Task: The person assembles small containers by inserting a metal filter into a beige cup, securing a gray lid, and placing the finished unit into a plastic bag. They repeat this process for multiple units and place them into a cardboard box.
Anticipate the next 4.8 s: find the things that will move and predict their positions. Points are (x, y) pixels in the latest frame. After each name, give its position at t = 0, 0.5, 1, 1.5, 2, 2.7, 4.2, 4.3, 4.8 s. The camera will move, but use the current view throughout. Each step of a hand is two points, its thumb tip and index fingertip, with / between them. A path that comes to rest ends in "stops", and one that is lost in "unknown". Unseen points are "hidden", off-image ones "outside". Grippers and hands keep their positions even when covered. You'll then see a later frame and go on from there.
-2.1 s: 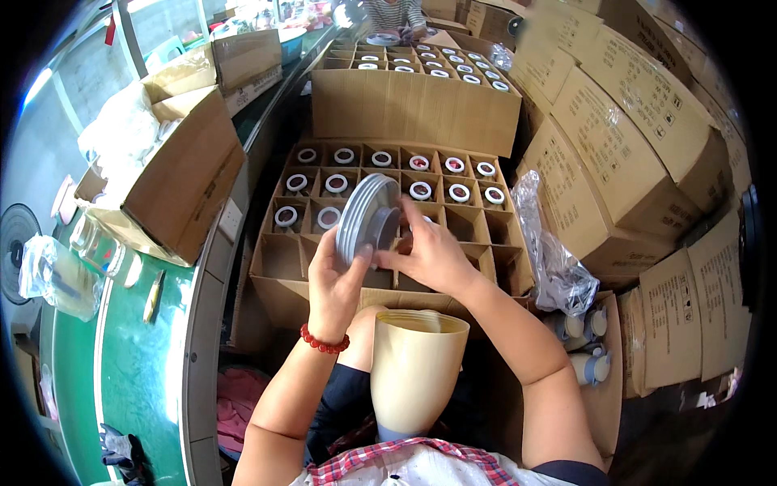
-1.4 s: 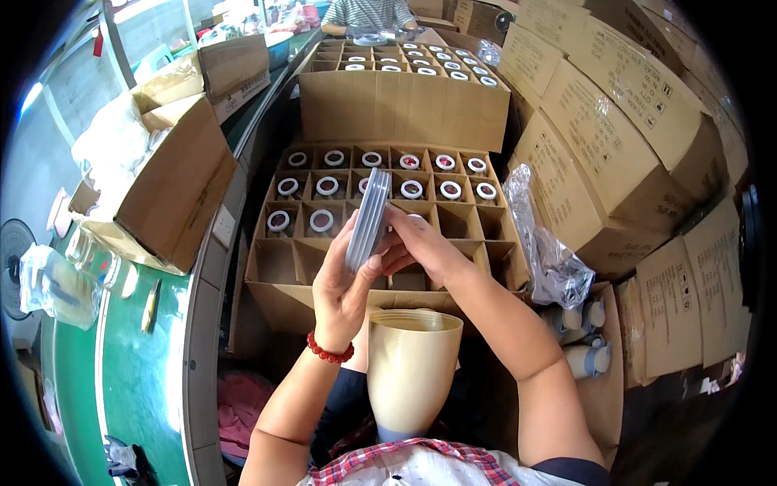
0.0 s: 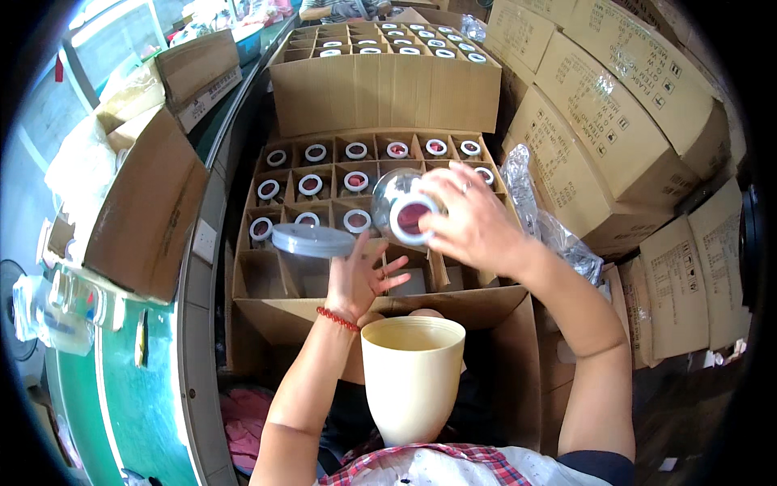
gray round screw lid: (313, 241) (309, 245) (298, 286) (290, 288) (381, 274) (427, 330) (413, 334) (436, 333) (417, 333)
beige flask jug with gray collar: (413, 379) (413, 379) (413, 379) (413, 379) (413, 379) (420, 391) (410, 388) (420, 393) (412, 386)
silver flask liner with white ring: (404, 208) (408, 278) (411, 325) (406, 348) (412, 342) hidden hidden hidden hidden
left hand: (347, 240)/(373, 229) (350, 245)/(385, 233) (336, 295)/(363, 275) (279, 316)/(289, 301) (346, 306)/(342, 277) (381, 336)/(400, 339) (386, 336)/(400, 330) (433, 341)/(435, 323) (371, 327)/(391, 334)
right hand: (430, 238)/(433, 226) (444, 226)/(439, 207) (435, 338)/(404, 300) (429, 369)/(403, 340) (452, 250)/(416, 243) (474, 338)/(455, 337) (445, 280)/(420, 296) (418, 270)/(388, 299) (448, 290)/(435, 309)

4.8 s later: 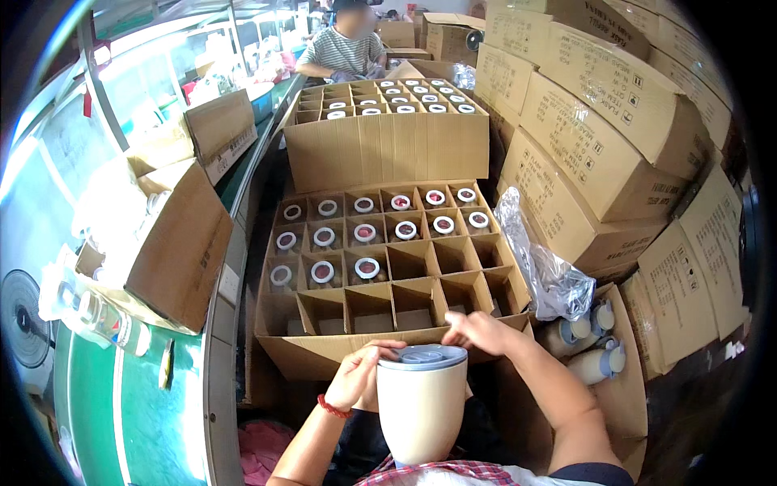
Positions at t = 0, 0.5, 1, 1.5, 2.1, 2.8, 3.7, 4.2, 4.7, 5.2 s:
gray round screw lid: (422, 357) (418, 367) (438, 363) (424, 359) (417, 362) (423, 361) (432, 363) (446, 425) outside outside
beige flask jug with gray collar: (421, 409) (418, 416) (427, 419) (419, 412) (416, 413) (422, 411) (423, 419) (424, 464) (439, 485) outside
left hand: (382, 352)/(399, 358) (378, 364)/(399, 371) (439, 380)/(442, 372) (389, 366)/(401, 365) (372, 357)/(388, 367) (379, 353)/(395, 364) (414, 376)/(421, 370) (425, 368)/(441, 367) (474, 432)/(493, 430) (449, 414)/(456, 421)
right hand: (448, 319)/(440, 339) (450, 351)/(435, 353) (416, 325)/(388, 349) (439, 315)/(417, 334) (461, 339)/(441, 344) (450, 325)/(429, 334) (415, 330)/(393, 342) (453, 431)/(445, 419) outside outside/(470, 481)

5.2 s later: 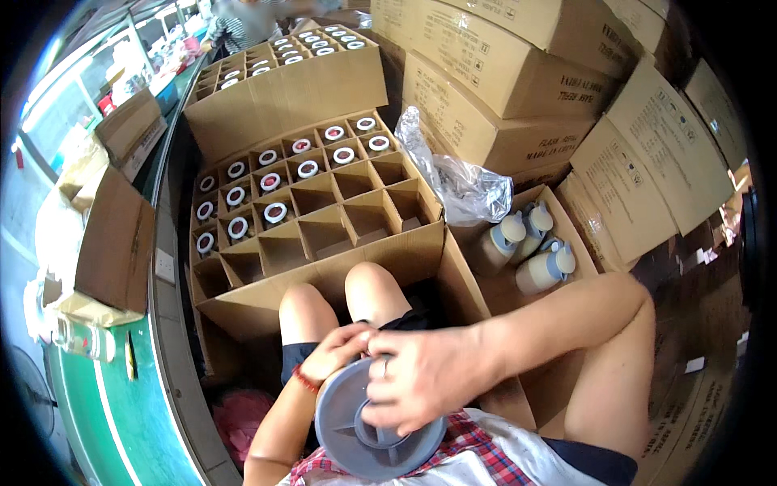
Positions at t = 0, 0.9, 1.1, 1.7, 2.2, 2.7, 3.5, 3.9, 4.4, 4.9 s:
gray round screw lid: (379, 420) (341, 272) (341, 272) hidden hidden hidden hidden hidden hidden hidden
beige flask jug with gray collar: (376, 428) (342, 349) (342, 349) (342, 349) (319, 341) (325, 320) (88, 443) hidden hidden hidden
clear printed plastic bag: (461, 182) (384, 158) (339, 200) (308, 286) (299, 340) (313, 318) (83, 440) (73, 425) stops
beige flask jug with gray collar: (544, 270) (544, 270) (544, 270) (544, 270) (544, 270) (536, 275) (472, 254) (409, 234) (299, 342) (321, 342)
left hand: (364, 334)/(376, 341) (322, 256)/(292, 211) (292, 217)/(291, 196) (253, 329)/(251, 320) (292, 425)/(288, 411) (307, 394)/(310, 381) (74, 438)/(81, 444) (83, 349)/(82, 341) (232, 300)/(261, 305) (250, 277)/(287, 301)
right hand: (405, 423)/(382, 400) (406, 157)/(390, 152) (368, 239)/(370, 240) (377, 356)/(372, 349) (472, 319)/(466, 306) (551, 256)/(562, 243) (518, 228)/(522, 222) (503, 242)/(481, 238) (362, 377)/(359, 334) (385, 317)/(376, 308)

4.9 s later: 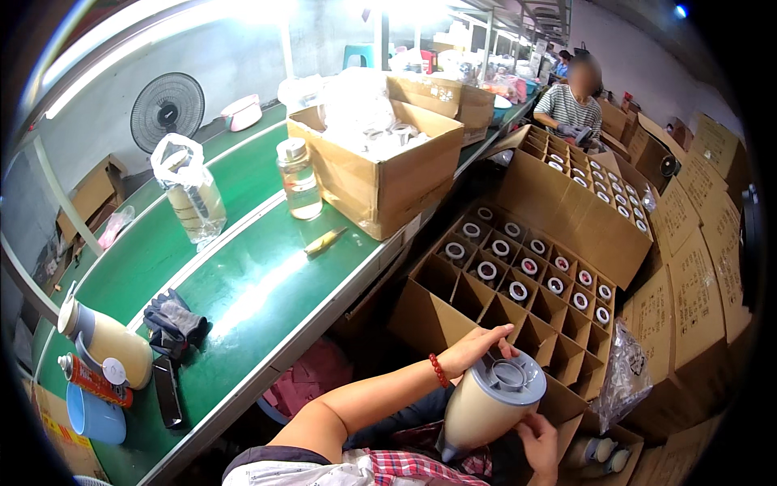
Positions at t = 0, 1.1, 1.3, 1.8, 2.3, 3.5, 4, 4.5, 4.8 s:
beige flask jug with gray collar: (490, 402) (482, 402) (490, 388) (512, 357) (511, 354) (483, 383) (576, 320) (578, 228) (578, 228)
large plastic bag of white rings: (357, 104) (357, 104) (357, 104) (356, 118) (354, 115) (360, 125) (355, 122) stops
left hand: (509, 323)/(506, 360) (503, 328)/(503, 323) (460, 186)/(457, 162) (362, 92)/(346, 68) (340, 102)/(345, 105) (359, 112)/(356, 112) (357, 122)/(352, 126) (360, 141)/(357, 139) (361, 141)/(360, 139)
right hand: (521, 426)/(522, 416) (503, 396)/(509, 385) (504, 378)/(510, 375) (524, 366)/(523, 364) (525, 362)/(527, 360) (513, 367)/(524, 366) (628, 295)/(620, 298) (508, 152)/(506, 132) (375, 128)/(363, 108)

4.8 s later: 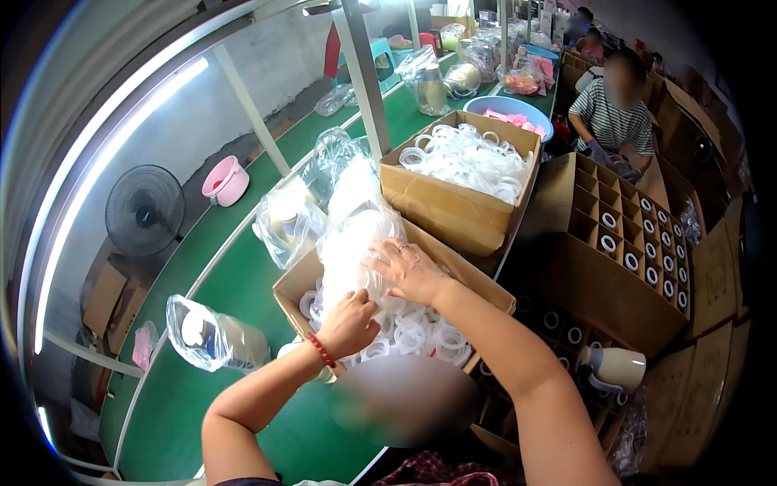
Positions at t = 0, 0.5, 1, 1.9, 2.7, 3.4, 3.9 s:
large plastic bag of white rings: (361, 243) (377, 254) (345, 200) (412, 256) (391, 256) (388, 251) (373, 199)
left hand: (374, 319)/(372, 314) (371, 184)/(349, 172) (315, 152)/(309, 141) (441, 333)/(447, 322) (422, 276)/(419, 258) (404, 147)/(398, 147) outside
right hand: (388, 283)/(366, 260) (397, 271)/(387, 266) (397, 274)/(384, 265) (509, 245)/(500, 268) (445, 327)/(449, 286) (509, 258)/(532, 188) (522, 15)/outside

